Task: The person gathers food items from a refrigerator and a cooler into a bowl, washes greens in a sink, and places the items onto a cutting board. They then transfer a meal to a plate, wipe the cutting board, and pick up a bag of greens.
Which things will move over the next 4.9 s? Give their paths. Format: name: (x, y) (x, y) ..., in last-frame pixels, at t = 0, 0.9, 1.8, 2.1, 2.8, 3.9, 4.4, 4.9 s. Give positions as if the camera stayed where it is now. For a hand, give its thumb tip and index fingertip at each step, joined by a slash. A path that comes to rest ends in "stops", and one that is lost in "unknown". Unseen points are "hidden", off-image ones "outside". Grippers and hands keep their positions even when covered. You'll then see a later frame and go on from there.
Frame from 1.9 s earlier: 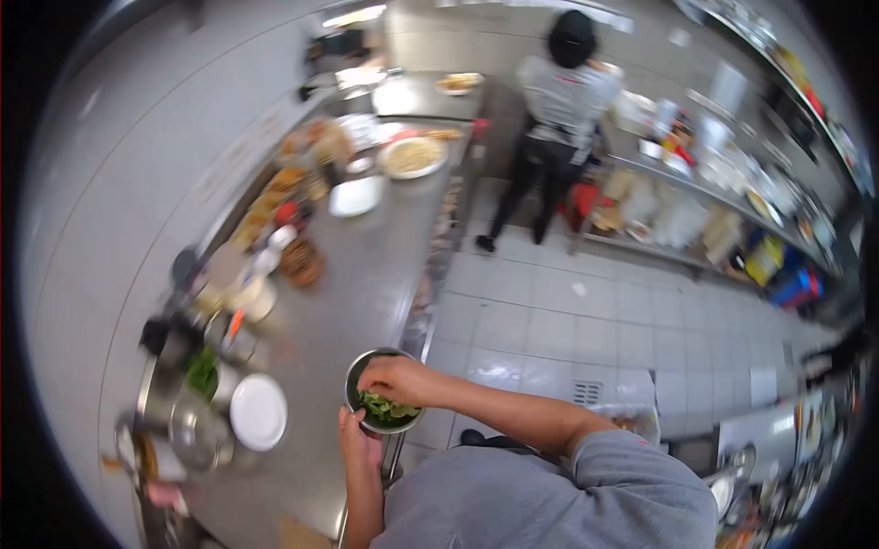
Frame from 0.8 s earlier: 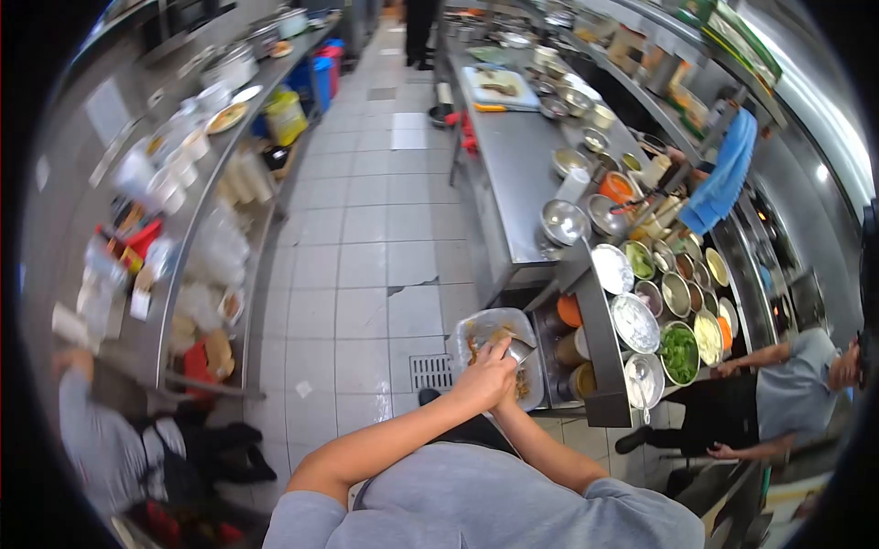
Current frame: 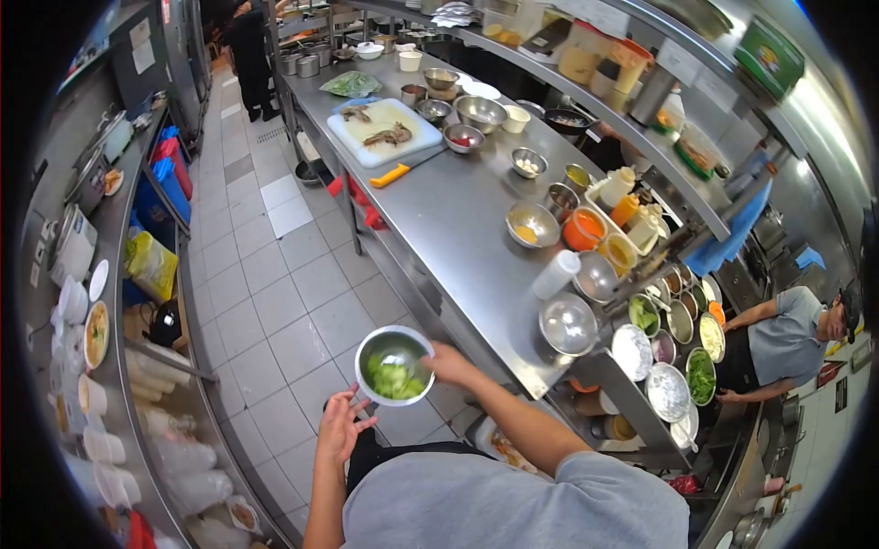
steel bowl of chopped greens: (394, 365) (503, 171) stops
small white bowl: hidden hidden hidden hidden (319, 207) (325, 431) (341, 452) (356, 471)
left hand: (343, 401)/(348, 400) (246, 240)/(251, 245) (343, 147)/(347, 153) (345, 147)/(351, 153) (303, 205)/(309, 212) (637, 106)/(645, 119) unknown
right hand: (426, 357)/(423, 350) (317, 234)/(320, 239) (312, 248)/(314, 256) (283, 239)/(285, 249) (296, 251)/(298, 263) (291, 425)/(298, 423) unknown

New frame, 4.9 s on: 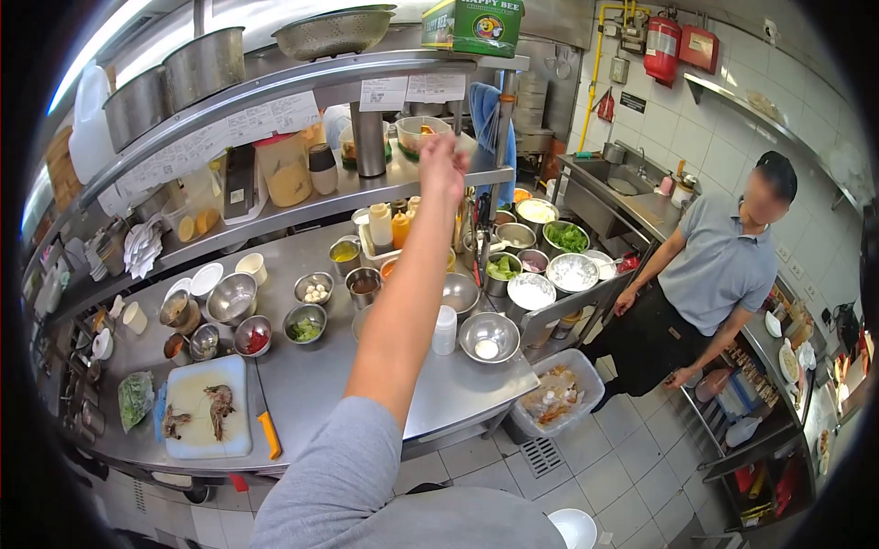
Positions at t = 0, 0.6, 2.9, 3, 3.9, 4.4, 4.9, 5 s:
left hand: (450, 134)/(441, 136) (498, 466)/(496, 465) (608, 515)/(604, 519) (601, 527)/(596, 529) outside outside (183, 540)/(186, 541) (157, 496)/(159, 494)
right hand: outside/(568, 548) outside/(587, 547) (669, 352)/(664, 357) (650, 383)/(645, 386) (466, 471)/(473, 470) (253, 532)/(253, 528) (212, 402)/(221, 388) (212, 387)/(224, 372)

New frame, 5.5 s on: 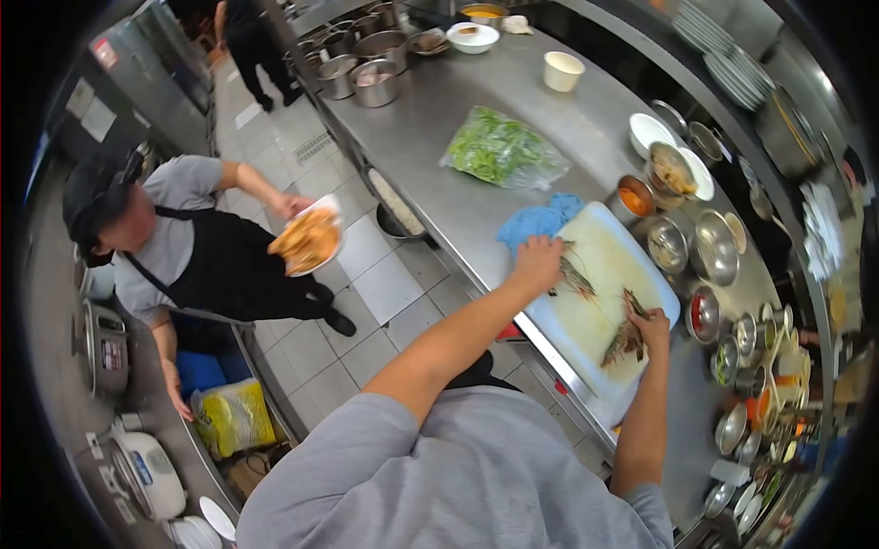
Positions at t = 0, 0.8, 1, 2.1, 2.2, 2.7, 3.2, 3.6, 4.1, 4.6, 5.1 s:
bunch of raw prawns: (629, 334) (629, 342) (621, 340) (666, 399) (681, 439) (726, 513) (720, 498) hidden hidden hidden hidden
bunch of raw prawns: (564, 270) (560, 280) (561, 284) (569, 286) (568, 284) (589, 315) (690, 461) (688, 506) hidden hidden hidden
steel mixing bowl: (718, 500) (718, 500) (718, 500) (718, 500) (718, 500) (718, 500) (719, 500) (694, 503) stops
square white dish of orange food: (310, 237) (310, 237) (310, 237) (310, 237) (310, 237) (310, 237) (310, 237) (310, 237) (310, 237) (310, 237) (473, 202)
left hand: (559, 276)/(558, 245) (555, 280)/(563, 246) (557, 285)/(570, 246) (569, 286)/(580, 269) (570, 290)/(579, 273) (600, 331)/(601, 308) (706, 468)/(713, 456) (702, 511)/(711, 497) (682, 438)/(682, 427) (466, 284)/(464, 279) (442, 206)/(445, 205)
right hand: (633, 318)/(651, 313) (637, 349)/(648, 341) (628, 345)/(635, 335) (670, 414)/(678, 401) (683, 451)/(691, 441) (726, 519)/(726, 517) (711, 514)/(710, 514) (684, 519)/(687, 518) (662, 480)/(663, 474) (654, 370)/(655, 352) (552, 171)/(569, 178)

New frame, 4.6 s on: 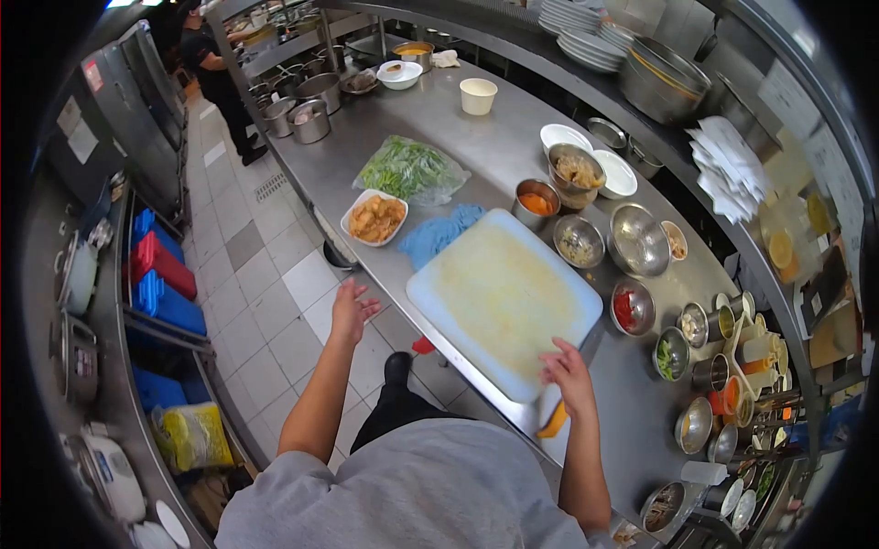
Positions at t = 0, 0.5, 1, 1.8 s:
square white dish of orange food: (374, 218) (374, 216) (385, 197) (396, 196)
clear plastic bag of greens: (409, 170) (409, 170) (460, 150) (561, 481)
blue cleaning cloth: (438, 233) (438, 233) (438, 233) (504, 226)
left hand: (355, 281)/(359, 281) (345, 220)/(351, 221) (351, 200)/(356, 199) (490, 239)/(510, 224)
right hand: (552, 358)/(555, 341) (443, 181)/(465, 188) (481, 119)/(482, 125) (624, 526)/(623, 528)

